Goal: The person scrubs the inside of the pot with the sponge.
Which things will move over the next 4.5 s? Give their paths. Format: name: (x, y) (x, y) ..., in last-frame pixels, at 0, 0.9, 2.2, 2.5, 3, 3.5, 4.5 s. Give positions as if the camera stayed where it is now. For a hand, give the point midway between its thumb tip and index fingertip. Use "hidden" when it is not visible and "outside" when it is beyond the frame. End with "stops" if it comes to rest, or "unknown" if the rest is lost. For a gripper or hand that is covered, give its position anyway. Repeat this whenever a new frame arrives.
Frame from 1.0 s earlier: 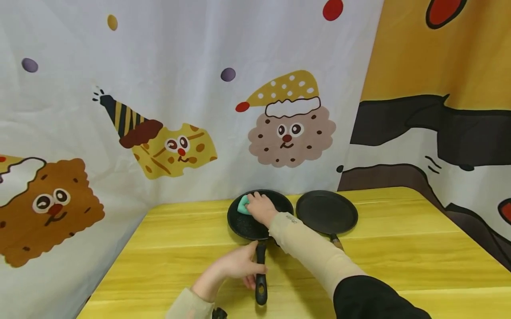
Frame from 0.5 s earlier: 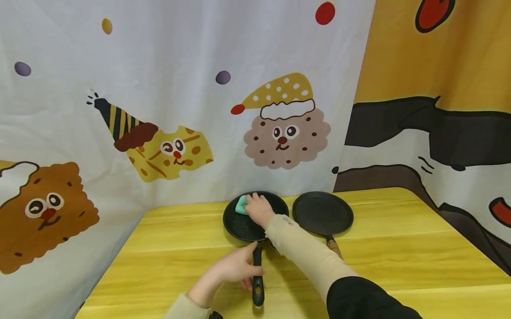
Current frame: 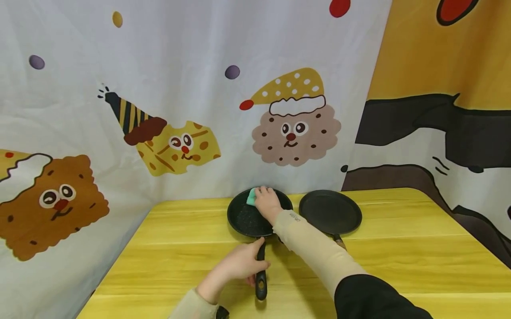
mint green sponge: (253, 197) (276, 215) (250, 229) (244, 223) (248, 204) (278, 203) (280, 225)
right hand: (261, 203) (278, 215) (250, 234) (246, 227) (256, 209) (265, 207) (282, 226)

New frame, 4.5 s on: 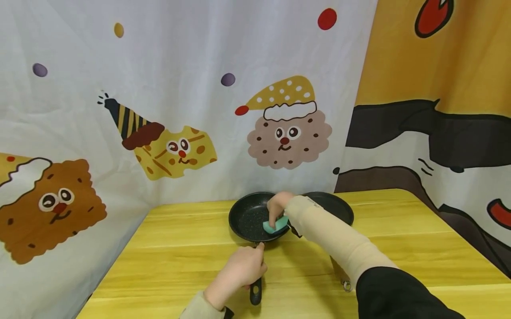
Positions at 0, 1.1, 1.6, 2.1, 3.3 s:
mint green sponge: (275, 225) (250, 220) (253, 219) (278, 190) (366, 188)
right hand: (277, 226) (251, 224) (254, 222) (278, 192) (366, 187)

